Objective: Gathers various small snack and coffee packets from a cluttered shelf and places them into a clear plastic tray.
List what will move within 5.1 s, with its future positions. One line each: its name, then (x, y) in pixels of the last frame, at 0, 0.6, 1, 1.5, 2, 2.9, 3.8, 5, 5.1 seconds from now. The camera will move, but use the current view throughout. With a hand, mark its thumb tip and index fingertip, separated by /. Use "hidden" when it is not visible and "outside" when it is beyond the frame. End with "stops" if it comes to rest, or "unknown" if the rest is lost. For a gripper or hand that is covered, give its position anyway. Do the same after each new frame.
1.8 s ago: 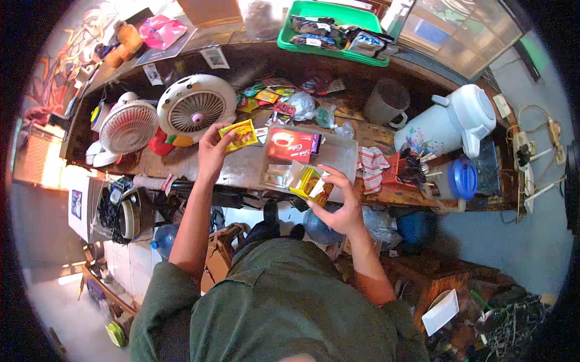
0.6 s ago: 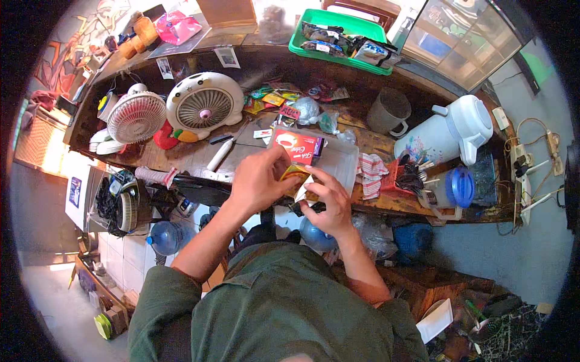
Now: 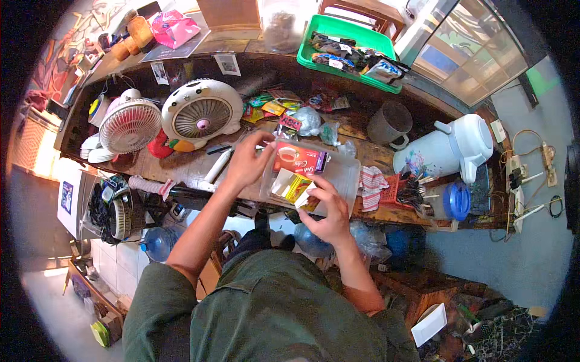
small yellow carton: (298, 190) (300, 175) (296, 173) (302, 197) (301, 215) (299, 206) (301, 200) stops
yellow sachet: hidden hidden (262, 125) (260, 162) (287, 205) (287, 200) (291, 194) (296, 191) hidden
left hand: (274, 151)/(271, 138) (269, 147)/(261, 128) (265, 145)/(262, 133) (250, 163)/(245, 159) (273, 207)/(267, 205) (272, 199)/(268, 197) (280, 197)/(280, 192) (294, 201)/(291, 180) (294, 197)/(291, 180)
right hand: (300, 208)/(310, 190) (296, 193)/(312, 175) (294, 192)/(310, 175) (303, 213)/(317, 196) (304, 226)/(314, 213) (301, 223)/(310, 208) (303, 215)/(314, 202) stops

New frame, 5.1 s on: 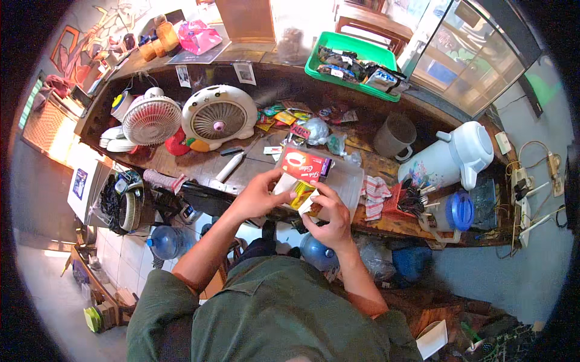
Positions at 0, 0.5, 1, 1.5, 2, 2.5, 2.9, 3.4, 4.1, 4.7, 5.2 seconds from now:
small yellow carton: (304, 198) (310, 193) (310, 183) (314, 178) (318, 184) (309, 185) (310, 193) (308, 199) (294, 198) stops
yellow sachet: hidden hidden hidden hidden (267, 124) (279, 151) (295, 179) (301, 183) (284, 187) (288, 191) (288, 190)
left hand: (297, 197)/(296, 181) (304, 195)/(295, 176) (277, 140)/(275, 130) (280, 149)/(273, 129) (275, 150)/(273, 135) (265, 160)/(263, 150) (277, 183)/(280, 174) (295, 194)/(283, 188) (287, 193)/(281, 161) (284, 189)/(282, 169) (280, 182)/(281, 171)
right hand: (304, 213)/(315, 197) (308, 210)/(319, 193) (308, 201)/(323, 182) (311, 197)/(327, 179) (314, 201)/(331, 183) (306, 201)/(319, 181) (303, 205)/(316, 187) (304, 210)/(314, 192) (295, 214)/(301, 197) (294, 214)/(303, 196) (296, 212)/(307, 194)

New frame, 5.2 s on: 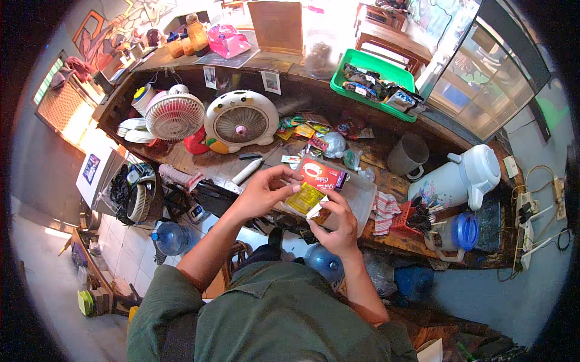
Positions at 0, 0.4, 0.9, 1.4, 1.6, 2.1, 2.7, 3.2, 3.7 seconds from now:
small yellow carton: (314, 205) (314, 207) (315, 205) (310, 205) (306, 204) (303, 194) (314, 167) (322, 171) (319, 168)
left hand: (298, 189)/(299, 179) (299, 192)/(298, 179) (300, 185)/(300, 180) (299, 188)/(295, 175) (301, 192)/(297, 180) (298, 184)/(299, 176) (293, 152)/(292, 149) (295, 154)/(293, 143) (298, 155)/(296, 139)
right hand: (310, 220)/(323, 203) (311, 219)/(323, 202) (310, 218)/(324, 201) (307, 217)/(318, 199) (305, 217)/(313, 200) (301, 207)/(311, 188) (309, 185)/(326, 168) (316, 187)/(334, 172) (315, 186)/(332, 170)

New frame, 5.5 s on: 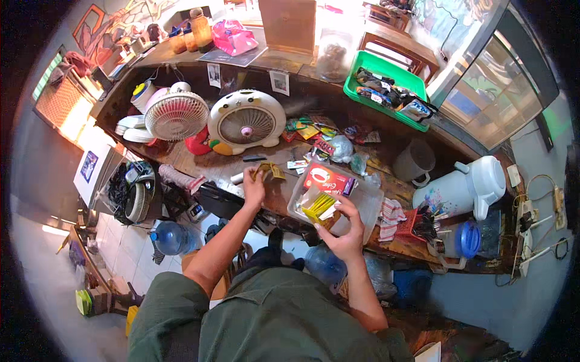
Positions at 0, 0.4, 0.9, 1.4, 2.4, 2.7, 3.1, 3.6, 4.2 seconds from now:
small yellow carton: (322, 209) (327, 211) (322, 209) (325, 213) (321, 218) (323, 217) (330, 216) (339, 219) (347, 226)
yellow sachet: (263, 169) (245, 171) (298, 182) (313, 202) (319, 209) hidden hidden hidden hidden
yellow sachet: (276, 171) (273, 177) (273, 177) (273, 177) (273, 177) (273, 177) (279, 185) (273, 184) (283, 185)
left hand: (261, 172)/(258, 172) (244, 170)/(240, 171) (290, 185)/(278, 173) (306, 202)/(301, 189) (316, 209)/(302, 186) (291, 182)/(293, 182) (280, 199)/(275, 187) (266, 191)/(265, 185) (266, 184)/(269, 181)
right hand: (319, 225)/(337, 207) (323, 227)/(341, 209) (317, 225)/(333, 209) (323, 227)/(337, 213) (319, 233)/(330, 219) (322, 233)/(334, 220) (327, 232)/(343, 216) (336, 235)/(355, 220) (342, 241)/(361, 226)

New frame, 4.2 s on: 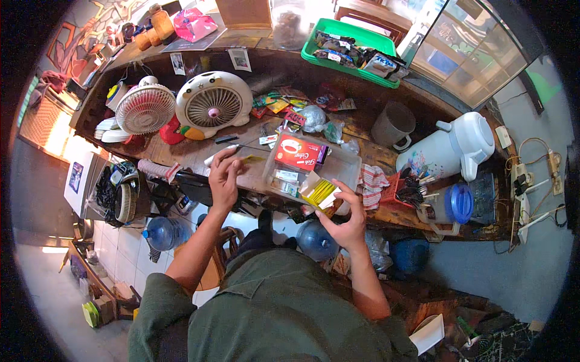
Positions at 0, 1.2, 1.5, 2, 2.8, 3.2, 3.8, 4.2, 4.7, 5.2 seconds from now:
small yellow carton: (322, 195) (315, 198) (314, 199) (310, 203) (329, 206) (310, 188) (312, 169) (317, 155) (326, 172) (352, 183)
yellow sachet: (248, 158) (308, 209) (306, 196) (306, 203) hidden hidden hidden hidden hidden hidden
left hand: (237, 162)/(240, 158) (283, 213)/(297, 212) (285, 203)/(301, 195) (304, 205)/(308, 187) (297, 211)/(298, 185) (308, 214)/(314, 177) (251, 183)/(265, 163) (283, 118)/(282, 108) (289, 106)/(293, 97) (281, 97)/(283, 91)
right hand: (320, 212)/(337, 194) (314, 218)/(325, 204) (313, 216)/(325, 202) (310, 217)/(316, 201) (328, 225)/(341, 194) (312, 206)/(325, 179) (313, 182)/(322, 155) (315, 166)/(327, 147) (322, 182)/(341, 166) (349, 190)/(368, 179)

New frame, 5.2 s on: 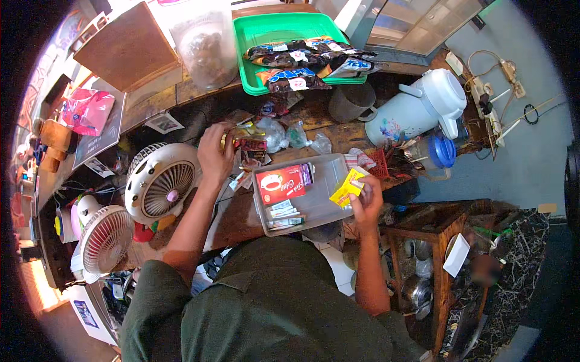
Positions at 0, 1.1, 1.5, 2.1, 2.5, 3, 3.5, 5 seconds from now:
small yellow carton: (349, 188) (315, 168) (309, 166) (313, 168) (316, 169) stops
yellow sachet: (239, 134) (328, 217) (352, 207) (347, 177) (345, 176) (348, 177) (351, 174) (351, 174)
orange drink packet: (230, 143) (230, 143) (230, 143) (230, 143) (230, 143) (230, 143) (247, 157) (334, 198)
left hand: (230, 134)/(229, 127) (305, 212)/(309, 205) (329, 203)/(332, 197) (332, 167)/(337, 155) (339, 170)/(343, 157) (237, 164)/(234, 155) (240, 171)/(237, 156) (231, 149)/(232, 140)
right hand: (349, 195)/(361, 175) (322, 178)/(309, 151) (319, 171)/(304, 153) (349, 165)/(347, 155) (335, 181)/(342, 168) (340, 188)/(353, 167) (309, 180)/(323, 151) (343, 200)/(318, 183)

